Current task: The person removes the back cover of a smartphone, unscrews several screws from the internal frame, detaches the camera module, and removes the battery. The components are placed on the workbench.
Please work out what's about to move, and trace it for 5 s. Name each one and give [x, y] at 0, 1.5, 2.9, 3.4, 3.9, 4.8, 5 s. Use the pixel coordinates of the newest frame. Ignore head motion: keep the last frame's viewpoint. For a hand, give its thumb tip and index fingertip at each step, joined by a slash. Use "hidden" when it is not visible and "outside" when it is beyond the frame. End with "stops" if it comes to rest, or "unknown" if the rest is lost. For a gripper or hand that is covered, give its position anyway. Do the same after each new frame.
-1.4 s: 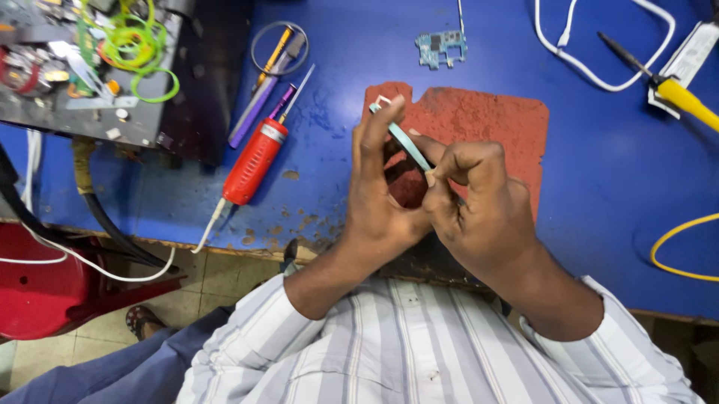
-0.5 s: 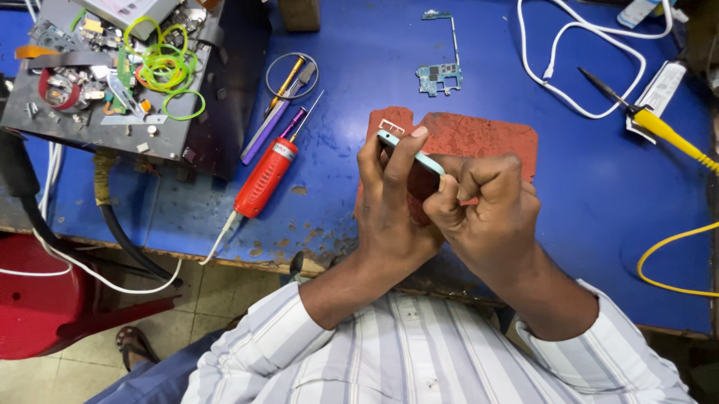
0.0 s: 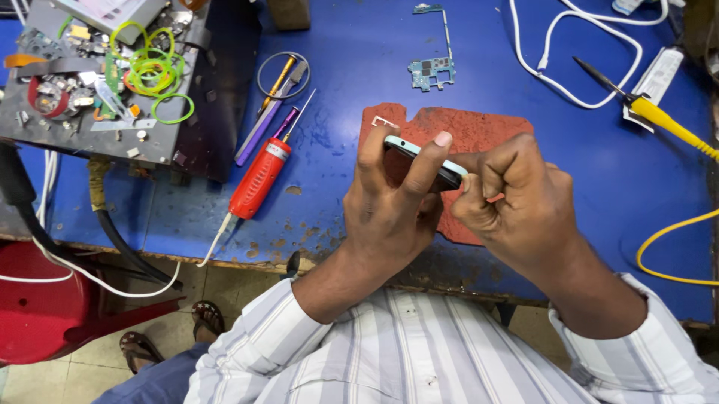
smartphone body: [425, 166] [421, 185] [441, 186] [441, 186] [441, 186] [454, 184] [455, 183]
light mint phone back cover: [429, 156] [421, 182] [458, 134] [461, 135] [464, 130] stops
yellow precision screwdriver: [277, 84] [277, 84] [277, 84] hidden hidden [514, 188] [481, 208]
left hand: [425, 184]/[439, 140] [361, 173]/[369, 152] [301, 151]/[304, 141] unknown
right hand: [458, 175]/[495, 179] [451, 216]/[437, 183] [525, 111]/[527, 105] [512, 126]/[509, 120] [539, 119]/[546, 108] [497, 184]/[543, 151] [466, 199]/[489, 165]

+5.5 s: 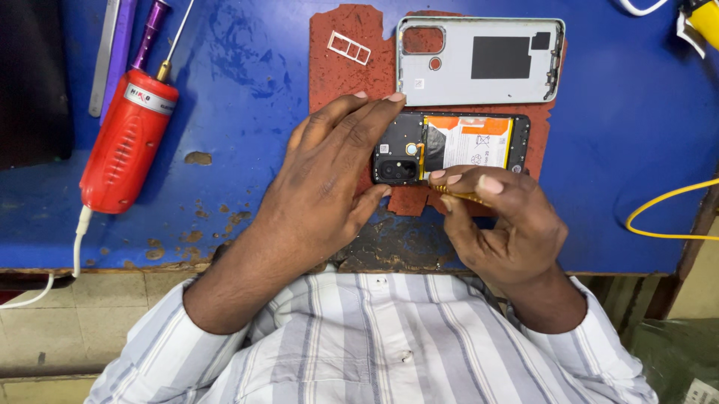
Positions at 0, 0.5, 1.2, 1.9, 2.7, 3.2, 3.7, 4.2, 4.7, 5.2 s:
smartphone body: [451, 149] [450, 149] [449, 149] [447, 148] [445, 151] [441, 156] [441, 153] [423, 158] stops
yellow precision screwdriver: [463, 195] [439, 199] [433, 196] [433, 192] [436, 189] [465, 171] [428, 171] [424, 158] [421, 164] [415, 158]
left hand: [384, 196]/[395, 98] [387, 193]/[394, 97] [387, 197]/[394, 105] [384, 201]/[398, 177] [389, 206]/[398, 180] [384, 194]/[385, 182] [371, 188]/[370, 177] [370, 187]/[370, 177] [369, 182]/[369, 172] [352, 173]/[362, 165]
right hand: [449, 192]/[484, 173] [416, 235]/[434, 212] [447, 198]/[439, 203] [435, 222]/[438, 213] [463, 193]/[451, 188] [471, 164]/[481, 152] [461, 183]/[444, 185] [436, 175]/[434, 169] [429, 180]/[429, 182] [439, 181]/[429, 181]

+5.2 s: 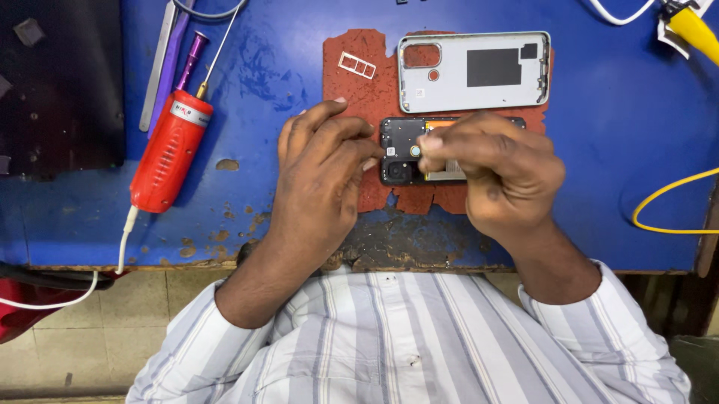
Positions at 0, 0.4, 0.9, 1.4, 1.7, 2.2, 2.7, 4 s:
smartphone body: [434, 148] [437, 144] [435, 149] [432, 151] [434, 146] [427, 141] [456, 136] [438, 139]
yellow precision screwdriver: [425, 146] [430, 148] [431, 150] [442, 158] [442, 177] [417, 176] hidden hidden
left hand: [368, 161]/[376, 152] [371, 163]/[379, 154] [375, 169]/[382, 158] [389, 179]/[381, 167] [394, 183]/[389, 171] [372, 181]/[375, 172] [372, 186]/[375, 171] [377, 185]/[376, 173]
right hand: [446, 158]/[435, 154] [443, 155]/[437, 148] [458, 155]/[447, 134] [451, 154]/[452, 133] [444, 176]/[460, 148] [413, 172]/[417, 149] [384, 191]/[372, 194] [403, 191]/[380, 192]

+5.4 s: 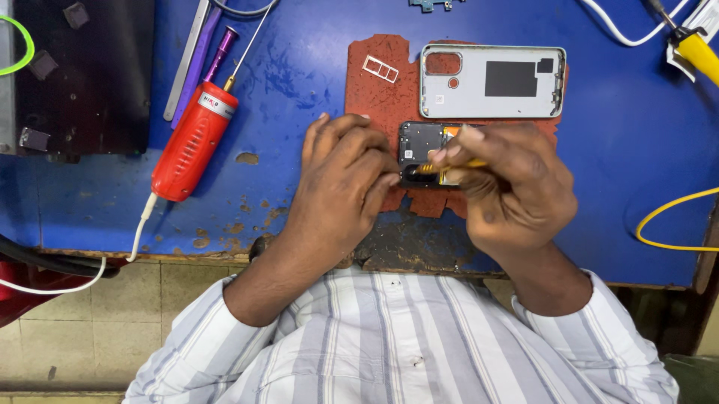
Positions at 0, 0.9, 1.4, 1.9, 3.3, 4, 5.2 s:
yellow precision screwdriver: [456, 165] [409, 163] hidden hidden [440, 154] hidden [438, 151]
left hand: [397, 180]/[391, 172] [387, 171]/[373, 173] [380, 173]/[384, 170] [377, 146]/[388, 137] [369, 139]/[380, 134] [381, 99]/[382, 95] [394, 119]/[402, 108]
right hand: [451, 163]/[461, 137] [400, 178]/[394, 166] [431, 159]/[402, 146] [414, 168]/[397, 152] [451, 145]/[444, 124] [419, 158]/[414, 151] [446, 149]/[436, 132]

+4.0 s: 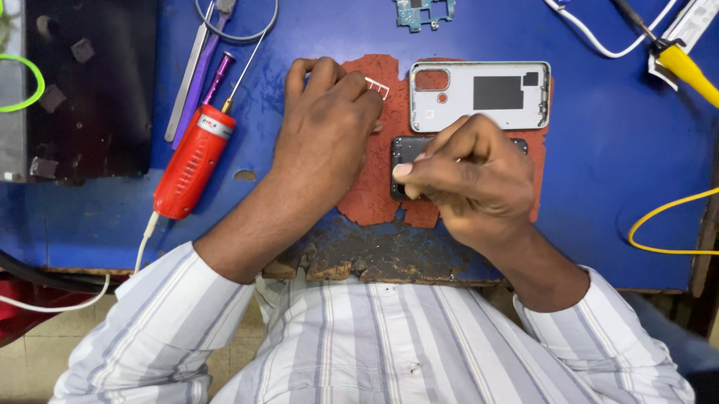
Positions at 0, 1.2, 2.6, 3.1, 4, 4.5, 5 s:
yellow precision screwdriver: hidden [423, 167] [432, 144] hidden hidden hidden hidden
left hand: [370, 117]/[371, 113] [382, 136]/[389, 126] [373, 121]/[369, 115] [374, 123]/[375, 112] [384, 133]/[386, 127] [381, 135]/[384, 124] [376, 136]/[383, 125]
right hand: [406, 173]/[399, 168] [431, 164]/[419, 150] [435, 138]/[430, 114] [423, 153]/[394, 151] [423, 146]/[393, 146] [407, 155]/[388, 148] [427, 149]/[390, 138]

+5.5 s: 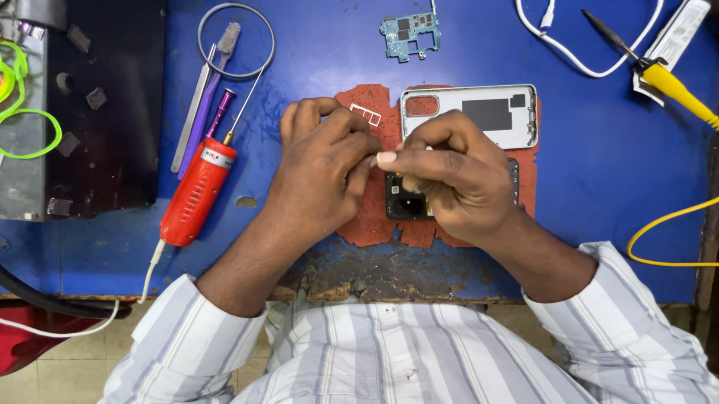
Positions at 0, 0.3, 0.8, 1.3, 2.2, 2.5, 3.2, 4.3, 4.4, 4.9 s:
smartphone body: [422, 198] [422, 198] [422, 198] [422, 198] [434, 191] [436, 190] [428, 192] [455, 189] stops
yellow precision screwdriver: [400, 173] [401, 172] [431, 146] [422, 149] hidden hidden [399, 159] [444, 157] [443, 157] [428, 157]
left hand: [372, 162]/[376, 150] [376, 168]/[381, 157] [366, 149]/[364, 141] [367, 149]/[368, 137] [386, 194]/[387, 155] [387, 193]/[387, 156] [386, 192]/[388, 152] [377, 152]/[379, 140] [393, 172]/[392, 152] [408, 234]/[412, 166]
right hand: [405, 173]/[388, 151] [415, 166]/[392, 156] [441, 143]/[426, 117] [433, 144]/[414, 119] [407, 158]/[387, 153] [418, 159]/[389, 150] [405, 154]/[385, 137] [463, 145]/[447, 117] [462, 142]/[445, 115] [447, 154]/[434, 153]

